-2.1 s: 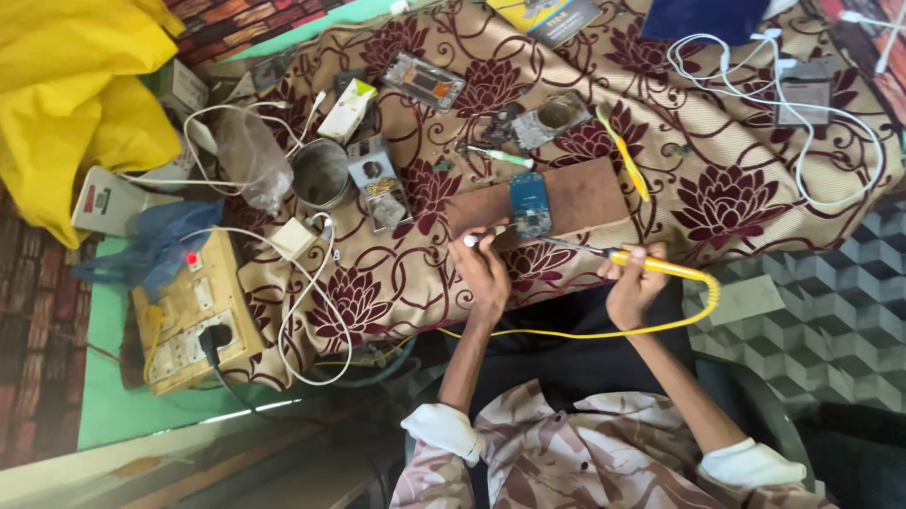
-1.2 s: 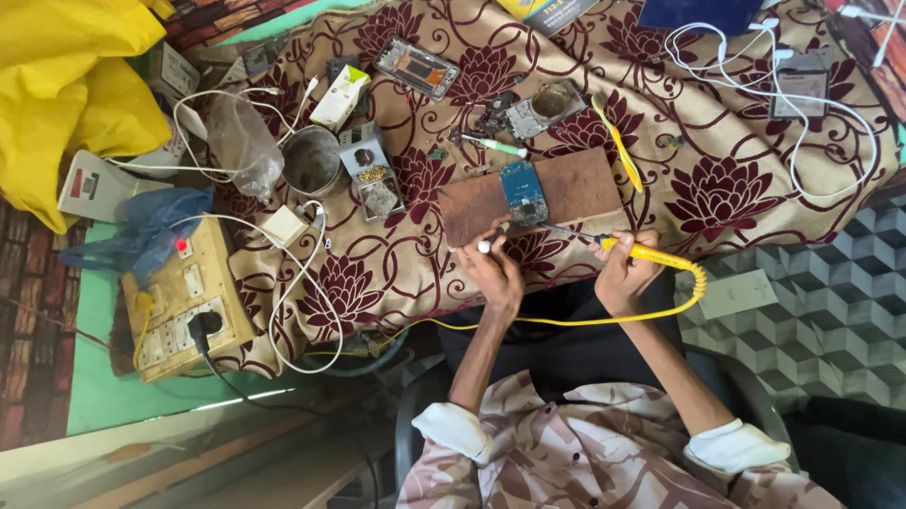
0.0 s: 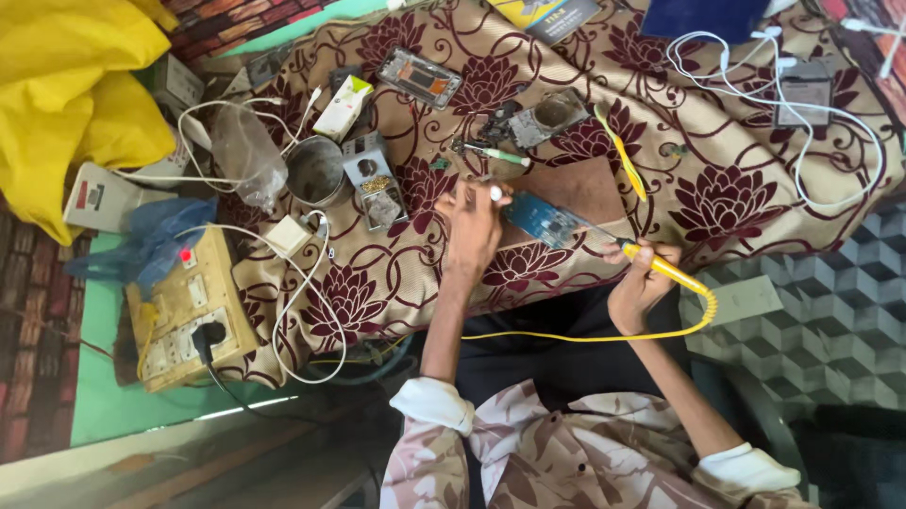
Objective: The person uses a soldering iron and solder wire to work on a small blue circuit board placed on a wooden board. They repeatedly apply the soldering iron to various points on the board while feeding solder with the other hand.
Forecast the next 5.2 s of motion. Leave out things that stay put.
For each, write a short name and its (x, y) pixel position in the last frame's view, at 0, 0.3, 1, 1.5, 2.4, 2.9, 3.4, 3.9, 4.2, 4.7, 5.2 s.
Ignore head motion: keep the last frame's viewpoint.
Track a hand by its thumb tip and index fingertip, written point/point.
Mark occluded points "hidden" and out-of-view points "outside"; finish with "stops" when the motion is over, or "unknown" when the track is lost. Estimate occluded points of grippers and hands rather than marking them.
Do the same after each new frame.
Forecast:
yellow soldering iron: (646, 257) (657, 260) (654, 282) (635, 240) (663, 210) (663, 224) (666, 226) (668, 227) (675, 205) (642, 134) (638, 117)
thin hand tool with white cap: (498, 197) (491, 221) (500, 218) (479, 236) (496, 233) (497, 239) (500, 243) (508, 246) (506, 245) (516, 248) (515, 245)
left hand: (488, 204)/(497, 188) (491, 228)/(496, 216) (495, 232)/(494, 217) (475, 241)/(478, 223) (498, 236)/(499, 228) (497, 242)/(501, 228) (504, 245)/(503, 235) (511, 254)/(508, 230) (508, 251)/(506, 232) (517, 259)/(515, 237) (515, 257)/(513, 233)
right hand: (646, 248)/(640, 247) (660, 253)/(655, 248) (651, 268)/(649, 275) (634, 232)/(630, 236) (663, 197)/(660, 205) (665, 213)/(658, 218) (668, 220)/(666, 224) (672, 215)/(672, 222) (675, 194)/(670, 203) (628, 125)/(635, 128) (621, 110)/(628, 124)

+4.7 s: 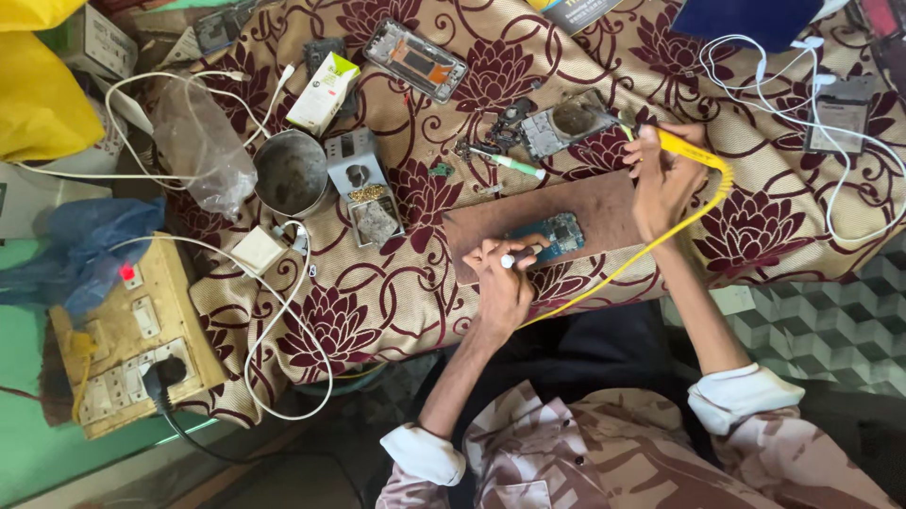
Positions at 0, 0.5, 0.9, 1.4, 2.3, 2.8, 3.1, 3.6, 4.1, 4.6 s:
yellow soldering iron: (662, 140) (659, 121) (652, 128) (664, 216) (652, 226) (659, 223) (660, 224) (661, 224) (671, 224) (666, 229)
small blue circuit board: (546, 239) (543, 236) (541, 230) (530, 231) stops
thin hand tool with white cap: (517, 257) (514, 252) (509, 244) (492, 246) (492, 252) (499, 254) (503, 254) (507, 255) (511, 255) (512, 260)
left hand: (515, 267)/(517, 247) (512, 263)/(514, 241) (507, 254)/(509, 236) (494, 258)/(497, 238) (492, 260)/(497, 247) (500, 257)/(503, 246) (501, 258)/(505, 246) (505, 261)/(511, 247) (510, 263)/(515, 244) (510, 269)/(515, 251)
right hand: (650, 129)/(654, 132) (642, 111)/(646, 127) (639, 119)/(639, 124) (682, 210)/(659, 206) (655, 211)/(642, 225) (668, 211)/(648, 219) (671, 210)/(652, 220) (671, 208)/(655, 221) (683, 210)/(666, 218) (680, 215)/(660, 221)

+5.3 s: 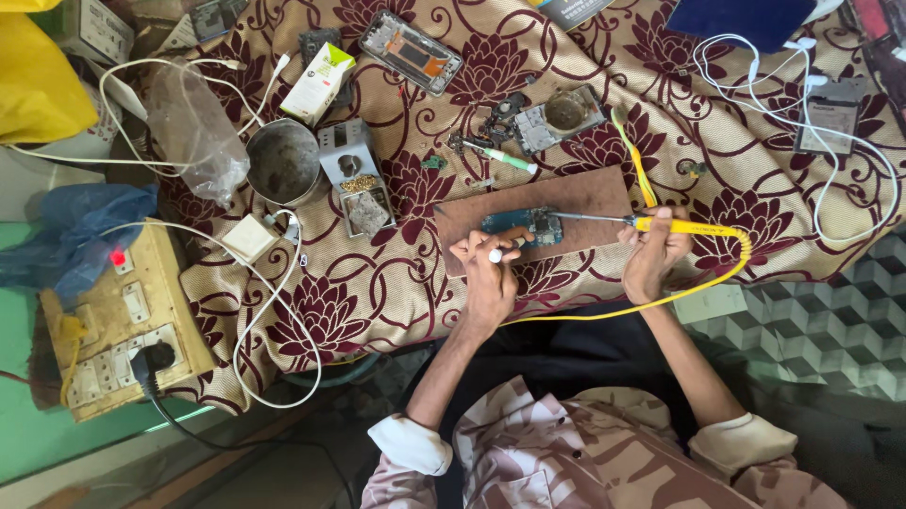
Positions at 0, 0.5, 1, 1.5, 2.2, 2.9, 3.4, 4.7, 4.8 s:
thin hand tool with white cap: (504, 252) (507, 250) (504, 247) (504, 248) (505, 246) (501, 244) (497, 245) (489, 242) (488, 242)

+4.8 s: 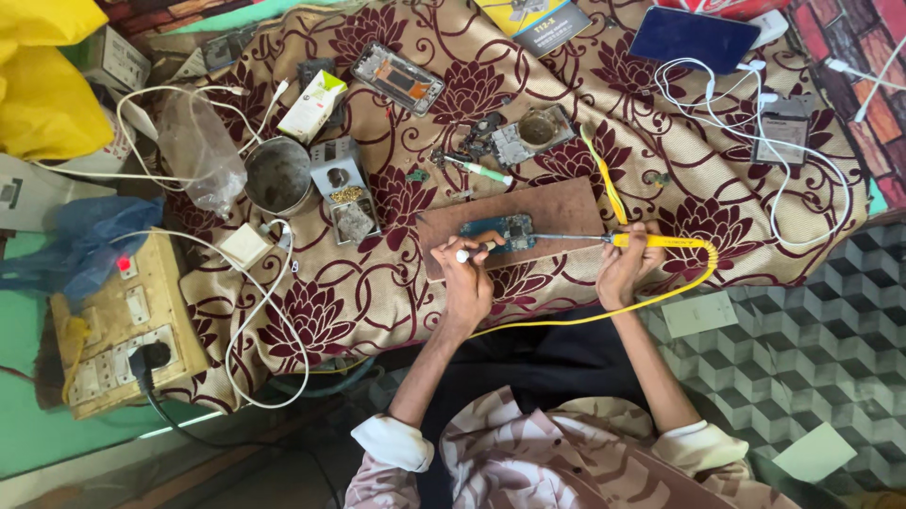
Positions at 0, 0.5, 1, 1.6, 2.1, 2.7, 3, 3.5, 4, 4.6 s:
yellow soldering iron: (630, 240) (626, 240) (593, 233) (593, 236) (593, 239) (645, 209) (652, 160) (607, 129) (603, 102) (617, 102)
left hand: (474, 260)/(474, 248) (476, 262)/(476, 250) (464, 268)/(467, 256) (475, 263)/(472, 255) (488, 266)/(487, 249) (480, 266)/(479, 254) (479, 261)/(481, 253) (486, 268)/(486, 253) stops
right hand: (639, 224)/(635, 227) (628, 225)/(620, 239) (573, 231)/(582, 237) (570, 228)/(588, 242) (569, 226)/(582, 243) (646, 202)/(637, 197) (643, 154)/(637, 153) (594, 123)/(592, 124) (588, 98)/(598, 106) (606, 93)/(606, 102)

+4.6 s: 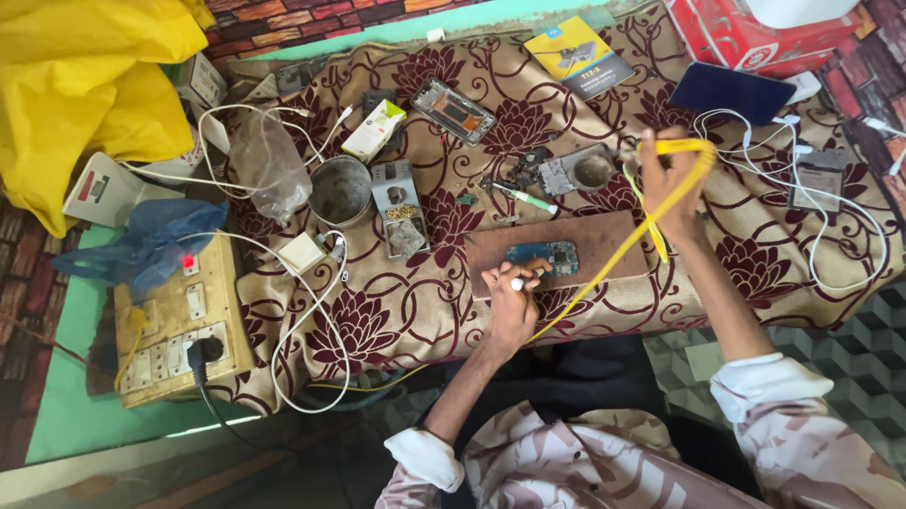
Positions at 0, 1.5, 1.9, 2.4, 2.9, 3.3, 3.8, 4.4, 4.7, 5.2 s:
yellow soldering iron: (657, 147) (668, 276) (663, 276) (660, 278) (662, 278) (667, 279) (662, 277) (662, 278) (663, 278) (662, 285)
thin hand tool with white cap: (525, 280) (515, 292) (517, 291) (519, 292) stops
right hand: (647, 138)/(646, 146) (681, 267)/(668, 268) (674, 263)/(666, 266) (671, 268)/(659, 271) (670, 267)/(661, 273) (680, 271)/(667, 273) (672, 271)/(658, 271) (671, 269)/(657, 271) (671, 270)/(658, 272) (665, 274)/(661, 281)

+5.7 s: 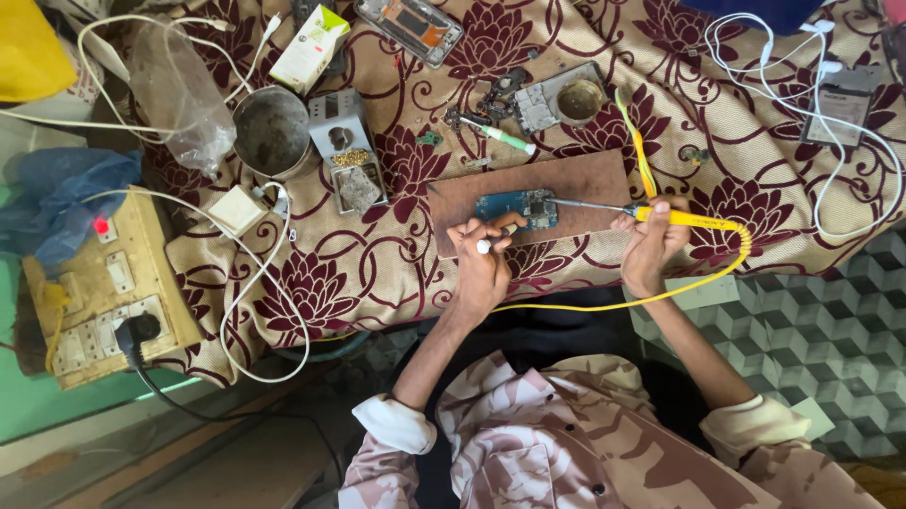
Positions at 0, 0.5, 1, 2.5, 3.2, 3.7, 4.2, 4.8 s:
yellow soldering iron: (653, 215) (646, 212) (650, 210) (643, 208) (660, 102) (651, 86) (626, 83) (618, 94)
thin hand tool with white cap: (493, 242) (490, 240) (491, 238) (491, 235) (495, 222) (497, 224) (489, 230) (488, 231)
left hand: (495, 243)/(495, 232) (491, 239)/(492, 231) (491, 240)/(492, 228) (489, 241)/(492, 224) (499, 226)/(501, 217) (500, 232)/(504, 220) (490, 235)/(491, 220) (490, 235)/(491, 225)
right hand: (662, 205)/(651, 207) (648, 202)/(640, 206) (656, 201)/(647, 201) (647, 196)/(639, 201) (646, 93)/(652, 97) (635, 74)/(642, 84) (618, 66)/(621, 81) (598, 83)/(606, 94)

